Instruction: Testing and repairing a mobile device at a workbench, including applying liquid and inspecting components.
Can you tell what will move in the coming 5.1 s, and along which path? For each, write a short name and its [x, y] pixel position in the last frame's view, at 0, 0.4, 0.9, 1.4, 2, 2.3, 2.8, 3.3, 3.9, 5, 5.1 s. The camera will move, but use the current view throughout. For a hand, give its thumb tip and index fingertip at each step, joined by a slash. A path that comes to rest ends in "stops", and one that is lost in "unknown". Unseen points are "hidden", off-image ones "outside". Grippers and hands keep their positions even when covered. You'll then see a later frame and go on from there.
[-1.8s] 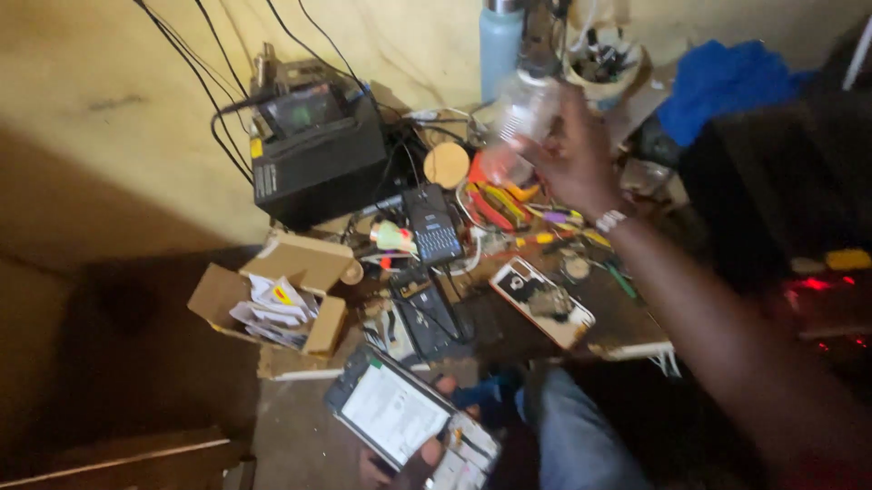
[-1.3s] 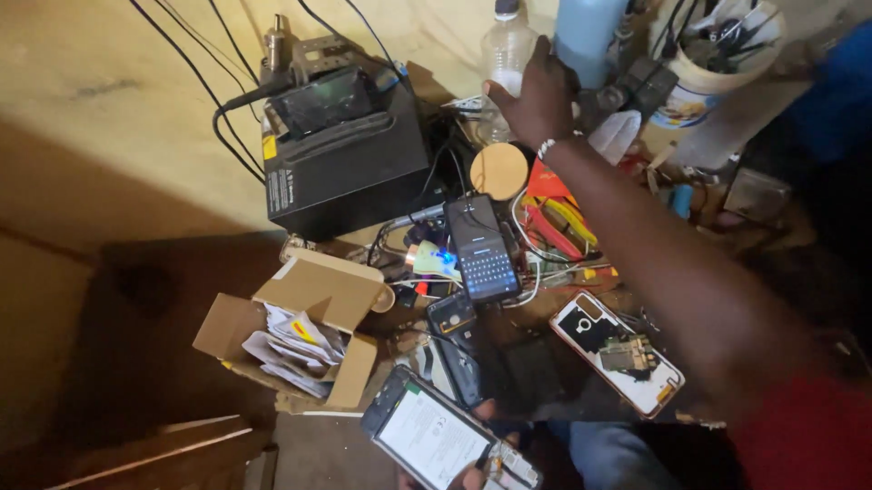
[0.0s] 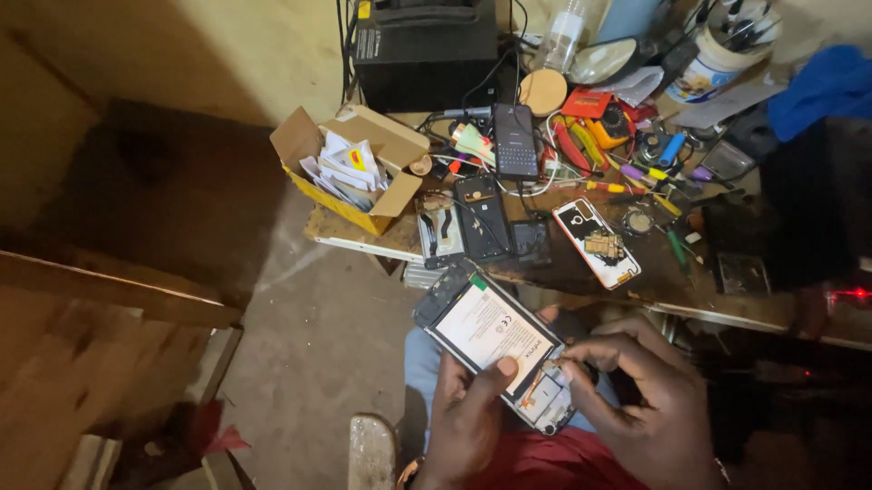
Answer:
opened smartphone with white battery: [499, 346] [498, 351] [503, 355] [503, 357] [503, 360] [504, 361] [505, 358] [510, 361] stops
small flex cable: [556, 362] [556, 372] [563, 381] [569, 387] [577, 396] [582, 396] [645, 399] [653, 398] [653, 387] [641, 388] [640, 388]
left hand: [515, 359]/[507, 305] [507, 366]/[498, 320] [508, 369]/[500, 322] [510, 370]/[517, 309] [509, 375]/[536, 321] [511, 377]/[530, 316] [504, 377]/[517, 313] [507, 378]/[506, 316] [512, 374]/[511, 316] stops
right hand: [568, 361]/[565, 357] [571, 374]/[567, 371] [572, 385]/[567, 373] [577, 391]/[573, 382] [582, 403]/[581, 394] [590, 399]/[587, 394] [645, 390]/[650, 393] [659, 391]/[663, 392] [662, 387]/[666, 381] [653, 395]/[652, 396] [650, 396]/[654, 398]

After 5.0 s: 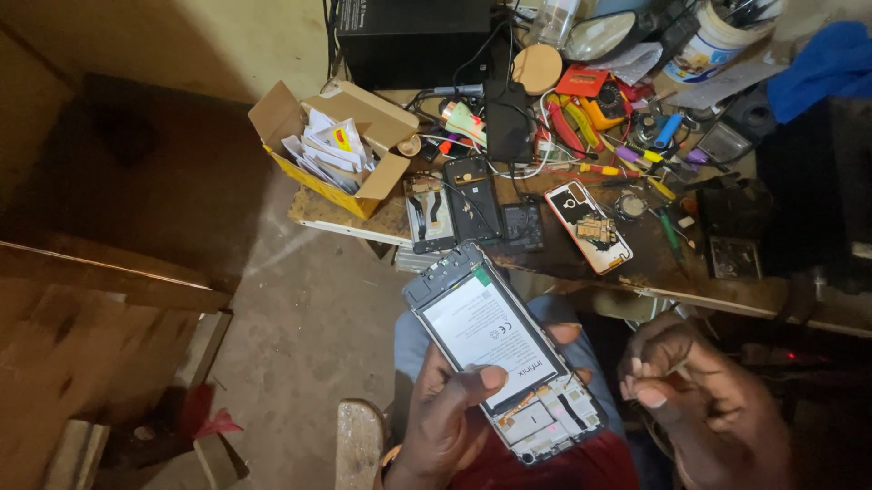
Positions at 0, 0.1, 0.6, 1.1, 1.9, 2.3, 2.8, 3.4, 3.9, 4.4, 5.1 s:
opened smartphone with white battery: [501, 351] [502, 352] [503, 351] [467, 337] [466, 308] [447, 226] [456, 188] [475, 202] [561, 209] [569, 206] [568, 210]
small flex cable: [632, 380] [631, 380] [616, 384] [583, 337] [577, 355] [577, 340] [585, 314] [624, 305] [643, 284] [637, 279] [612, 315]
left hand: [502, 368]/[502, 305] [503, 369]/[500, 304] [502, 367]/[500, 302] [474, 352]/[472, 295] [475, 317]/[468, 271] [444, 225]/[437, 209] [454, 183]/[454, 159] [474, 199]/[467, 163] [564, 211]/[534, 176] [576, 210]/[552, 169] [622, 315]/[611, 329]
right hand: [644, 387]/[643, 387] [641, 388]/[645, 390] [632, 387]/[638, 382] [588, 355]/[590, 345] [583, 363]/[583, 356] [580, 356]/[596, 322] [585, 330]/[600, 298] [619, 321]/[634, 291] [637, 300]/[652, 266] [629, 299]/[652, 251] [609, 346]/[625, 234]

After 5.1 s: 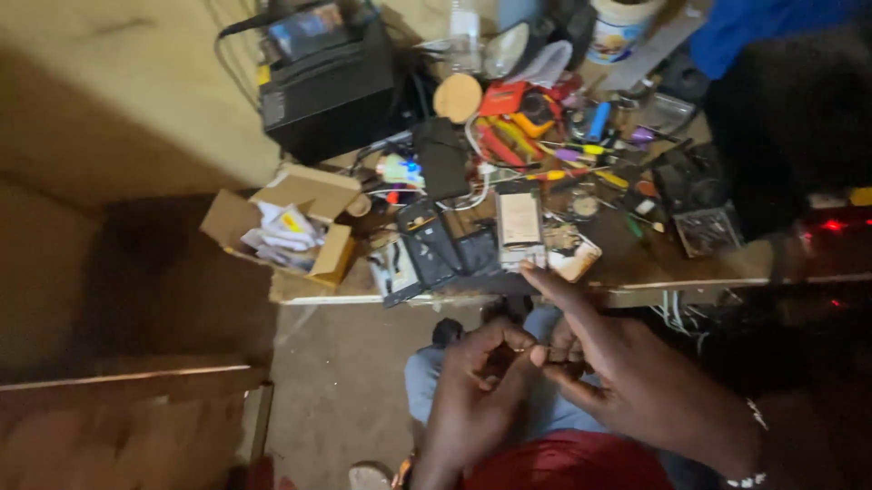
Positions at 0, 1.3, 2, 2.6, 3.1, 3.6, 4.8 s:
small flex cable: [533, 348] [498, 392] [497, 403] [497, 406] [490, 404] [491, 403] [481, 411]
left hand: [541, 347]/[534, 363] [456, 389]/[486, 381] [481, 398]/[481, 410] [479, 395]/[483, 402] [474, 395]/[477, 404] [472, 396]/[480, 406] [473, 428]/[483, 441]
right hand: [543, 378]/[526, 264] [512, 398]/[522, 414] [509, 407]/[512, 416] [508, 404]/[503, 416] [498, 408]/[498, 420] [500, 399]/[500, 417] [528, 399]/[500, 406]

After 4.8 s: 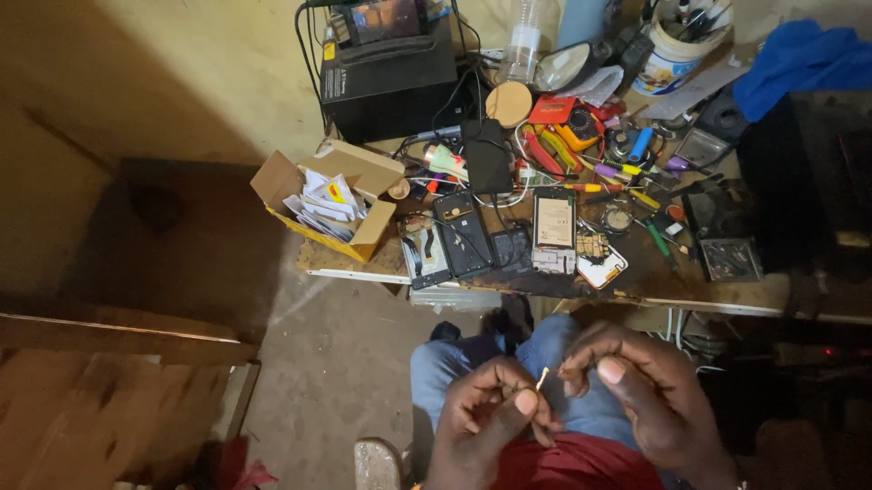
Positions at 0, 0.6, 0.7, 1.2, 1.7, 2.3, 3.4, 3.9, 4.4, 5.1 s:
small flex cable: [542, 378] [544, 366] [544, 367] [540, 364] [535, 357] [513, 328] hidden hidden hidden hidden
left hand: [535, 392]/[540, 407] [527, 378]/[537, 402] [528, 380]/[537, 403] [526, 379]/[535, 399] [520, 371]/[529, 391] [508, 339]/[508, 355] [417, 296]/[443, 294] [323, 252]/[328, 258] [319, 221]/[337, 204] [327, 223]/[346, 214]
right hand: [603, 363]/[565, 374] [598, 356]/[568, 364] [596, 356]/[565, 366] [568, 365]/[554, 380] [571, 362]/[556, 364] [559, 344]/[545, 337] [586, 343]/[578, 336] [589, 341]/[580, 334] [591, 332]/[582, 328] [588, 332]/[579, 327]

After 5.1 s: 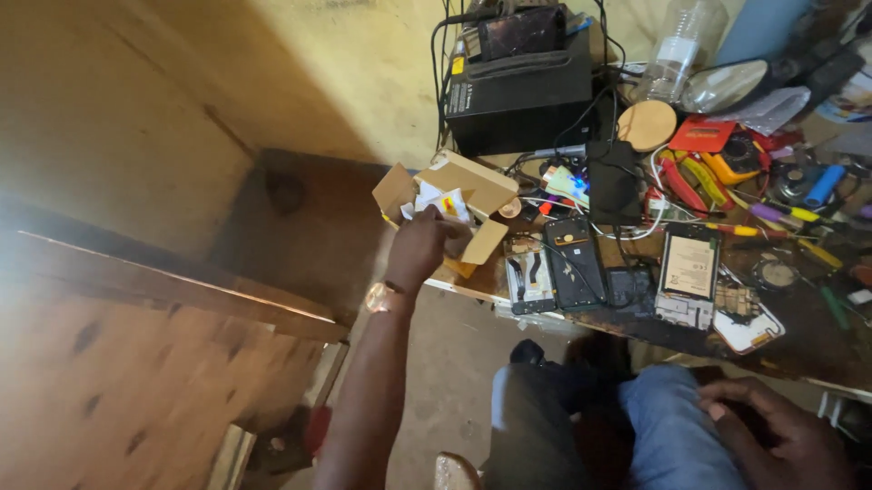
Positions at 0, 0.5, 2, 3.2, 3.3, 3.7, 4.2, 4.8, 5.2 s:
yellow cardboard box of envelopes: [446, 215] [448, 216] [434, 217] [426, 211] [427, 215] [430, 223] [431, 223] [437, 227] [439, 227]
left hand: [431, 237]/[450, 231] [430, 206]/[429, 204] [412, 256]/[427, 236] [434, 255]/[393, 225] [433, 253]/[393, 228] [424, 264]/[397, 243] [429, 263]/[401, 242] [434, 268]/[402, 242] [434, 269]/[402, 243]
right hand: [714, 408]/[701, 398] [704, 407]/[693, 393] [453, 251]/[461, 242] [418, 237]/[426, 223] [426, 237]/[437, 229] [440, 240]/[422, 232] [443, 225]/[432, 205] [436, 246]/[433, 234] [425, 261]/[430, 236]

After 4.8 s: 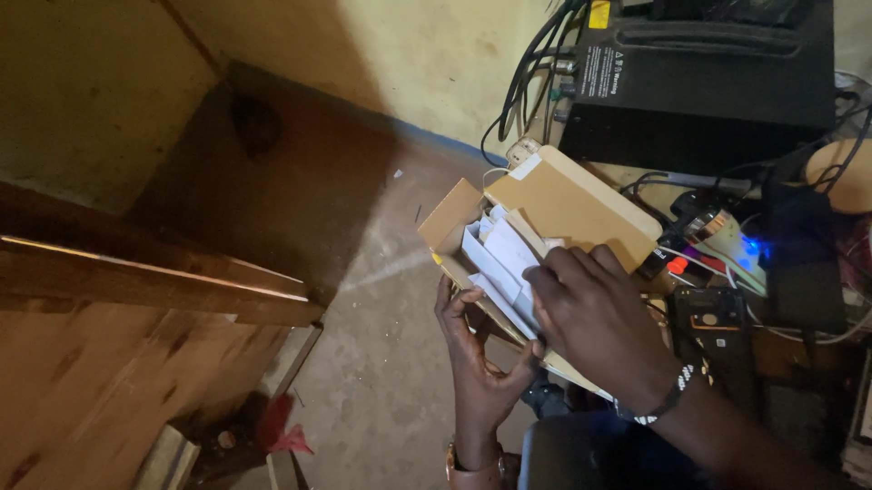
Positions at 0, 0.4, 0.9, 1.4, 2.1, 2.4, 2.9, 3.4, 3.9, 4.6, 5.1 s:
yellow cardboard box of envelopes: [531, 268] [530, 266] [534, 264] [536, 249] [548, 251] stops
small white paper envelope: [501, 302] [501, 302] [493, 288] [497, 261] [483, 337] hidden hidden hidden hidden hidden hidden
left hand: [529, 343]/[483, 292] [530, 345]/[482, 293] [534, 347]/[484, 293] [548, 335]/[483, 275] [488, 345]/[486, 334] [517, 462]/[520, 431] unknown
right hand: [532, 304]/[532, 285] [504, 318]/[520, 282] [514, 298]/[521, 278] [547, 272]/[549, 267] [512, 343]/[536, 354] [591, 446]/[587, 465] unknown

